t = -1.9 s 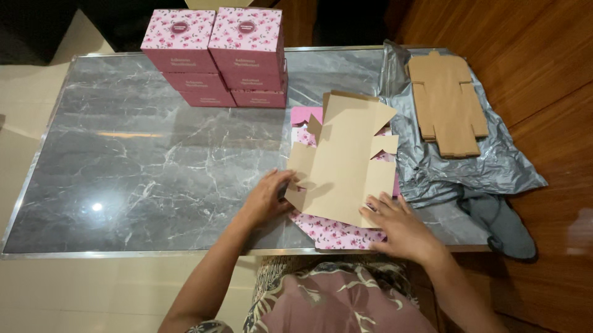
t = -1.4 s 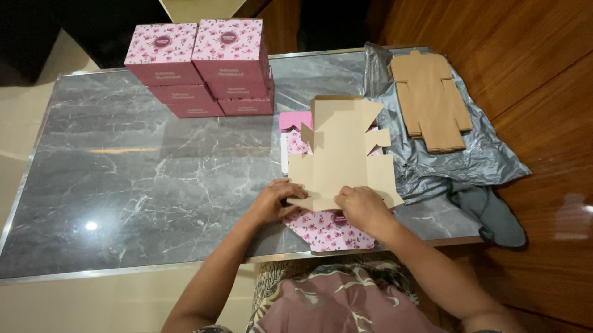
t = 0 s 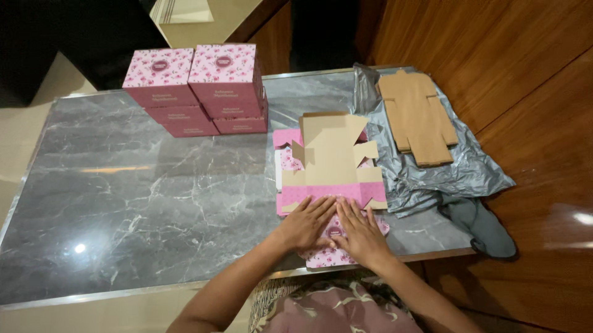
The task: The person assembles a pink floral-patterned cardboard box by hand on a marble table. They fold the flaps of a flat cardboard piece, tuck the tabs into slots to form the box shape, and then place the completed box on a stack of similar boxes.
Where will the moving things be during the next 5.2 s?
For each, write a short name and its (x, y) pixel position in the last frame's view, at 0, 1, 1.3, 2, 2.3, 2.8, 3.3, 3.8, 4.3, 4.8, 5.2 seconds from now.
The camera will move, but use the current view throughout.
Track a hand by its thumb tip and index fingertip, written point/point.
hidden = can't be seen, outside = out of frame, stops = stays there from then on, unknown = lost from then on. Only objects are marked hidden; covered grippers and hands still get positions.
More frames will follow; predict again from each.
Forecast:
pink floral cardboard box blank: (331, 165) (334, 186) (332, 190) (330, 184) (336, 185) (334, 187) (333, 194) (331, 211) stops
left hand: (335, 247)/(335, 202) (306, 248)/(311, 239) (312, 215)/(309, 218) (335, 216)/(326, 180) (328, 198)/(311, 169) (310, 187)/(294, 160) (306, 186)/(272, 152) (313, 202)/(317, 169) (308, 216)/(314, 179) (306, 216)/(315, 179) (308, 210)/(314, 178)
right hand: (334, 237)/(340, 204) (374, 233)/(374, 229) (362, 218)/(360, 201) (323, 136)/(321, 127) (326, 128)/(326, 121) (347, 143)/(342, 128) (361, 160)/(349, 141) (367, 195)/(347, 193) (348, 213)/(338, 191) (330, 210)/(330, 177) (332, 219)/(328, 180)

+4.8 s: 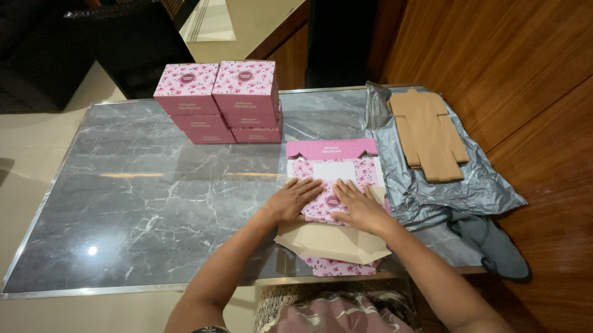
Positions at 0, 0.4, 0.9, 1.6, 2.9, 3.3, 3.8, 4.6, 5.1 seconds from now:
pink floral cardboard box blank: (333, 220) (334, 219) (341, 202) (338, 199) (338, 176) (343, 173) (341, 174) (342, 179) (338, 179)
left hand: (310, 222)/(321, 186) (313, 216)/(320, 185) (316, 215)/(322, 205) (313, 213)/(316, 208) (301, 202)/(315, 199) (302, 194)/(308, 191) (300, 185)/(297, 193) (316, 195)/(295, 185) (315, 195)/(294, 180)
right hand: (334, 217)/(336, 185) (336, 225)/(333, 187) (358, 158)/(363, 139) (357, 255)/(347, 242) (374, 160)/(374, 147) (376, 202)/(382, 190) (378, 193)/(380, 182) (354, 206)/(358, 189) (332, 227)/(327, 195)

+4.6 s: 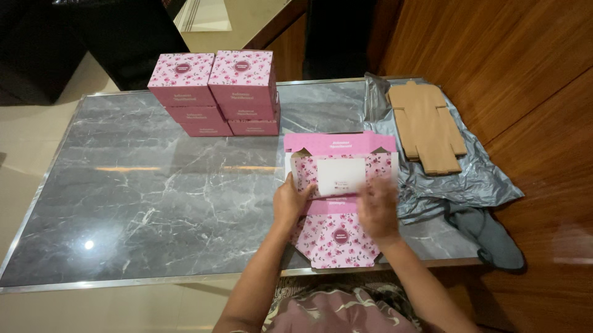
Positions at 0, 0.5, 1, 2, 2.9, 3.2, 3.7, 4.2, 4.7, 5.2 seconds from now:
pink floral cardboard box blank: (342, 170) (338, 170) (339, 167) (352, 189) (316, 175) (319, 174) (317, 181) (321, 177) (321, 176) (329, 180)
left hand: (315, 186)/(295, 176) (315, 186)/(293, 171) (315, 185)/(293, 167) (321, 246)/(327, 221) (278, 219)/(243, 205) (276, 213)/(250, 200) (275, 211)/(252, 204) (293, 212)/(259, 191) (287, 207)/(279, 186) (326, 202)/(316, 175)
right hand: (355, 197)/(358, 180) (332, 219)/(327, 187) (317, 226)/(317, 191) (389, 199)/(407, 178) (394, 181)/(394, 174) (373, 177)/(378, 162) (370, 188)/(373, 172) (347, 209)/(340, 196) (319, 256)/(311, 220) (340, 246)/(332, 236)

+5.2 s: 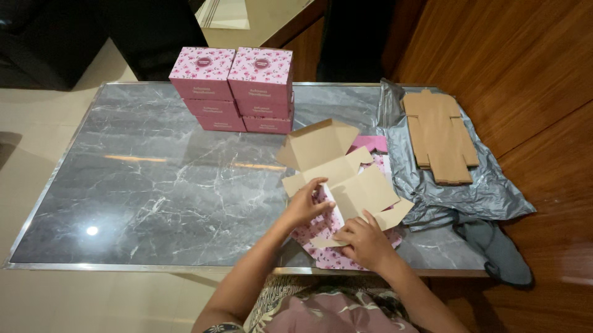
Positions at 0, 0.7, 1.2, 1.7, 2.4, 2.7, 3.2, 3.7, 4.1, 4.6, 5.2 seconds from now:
pink floral cardboard box blank: (339, 183) (341, 177) (339, 178) (339, 178) (335, 174) (334, 174) (338, 175) (335, 179) (319, 183) (320, 186) (320, 188)
left hand: (334, 205)/(326, 177) (339, 195)/(328, 194) (341, 202)/(331, 205) (341, 204)/(329, 208) (336, 197)/(333, 203) (332, 198)/(333, 203) (344, 216)/(337, 195) (341, 182)/(337, 182) (340, 181)/(344, 192) (345, 186)/(348, 200) (350, 192)/(364, 206)
right hand: (345, 250)/(338, 239) (360, 222)/(369, 222) (360, 223)/(368, 220) (360, 219)/(365, 218) (348, 218)/(352, 213) (350, 211)/(356, 208) (387, 178)/(397, 165) (391, 181)/(386, 168) (364, 208)/(360, 194) (359, 213)/(366, 214) (363, 217)/(370, 218)

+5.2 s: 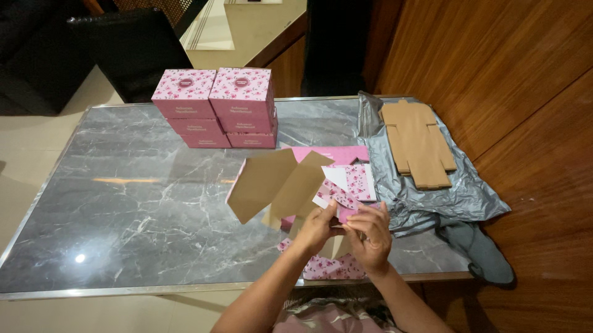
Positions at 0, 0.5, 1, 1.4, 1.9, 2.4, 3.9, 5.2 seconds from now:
pink floral cardboard box blank: (301, 199) (301, 205) (300, 207) (304, 208) (300, 205) (342, 176) (327, 182) (324, 182)
left hand: (331, 201)/(346, 214) (333, 202)/(347, 215) (323, 194)/(330, 201) (326, 197)/(333, 198) (333, 208)/(319, 204) (333, 206)/(334, 199) (319, 223)/(324, 219) (317, 223)/(313, 217)
right hand: (343, 225)/(349, 225) (344, 220)/(351, 220) (338, 226)/(345, 227) (338, 221)/(344, 220) (344, 228)/(345, 210) (367, 211)/(371, 193) (342, 214)/(346, 212) (355, 198)/(352, 188)

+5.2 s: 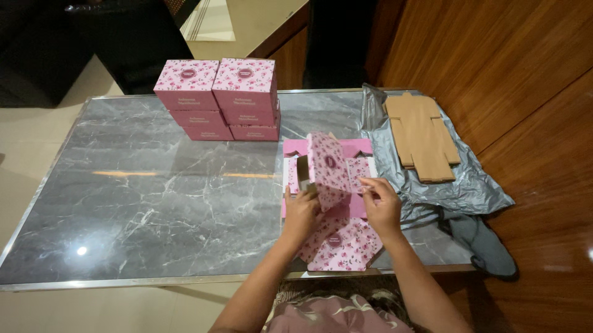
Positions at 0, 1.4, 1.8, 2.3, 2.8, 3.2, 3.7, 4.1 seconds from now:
pink floral cardboard box blank: (331, 174) (344, 205) (337, 207) (336, 207) (339, 200) (347, 197) (353, 198) (349, 200)
left hand: (323, 215)/(320, 209) (323, 220)/(333, 210) (330, 230)/(333, 209) (329, 194)/(338, 208) (332, 190)/(343, 197) (339, 190)/(341, 206) (346, 195)/(352, 211) (355, 202)/(368, 213)
right hand: (362, 190)/(360, 179) (380, 195)/(368, 171) (369, 200)/(370, 188) (355, 223)/(357, 213) (357, 220)/(361, 207) (360, 216)/(360, 209) (363, 215)/(362, 209) (365, 212)/(364, 202)

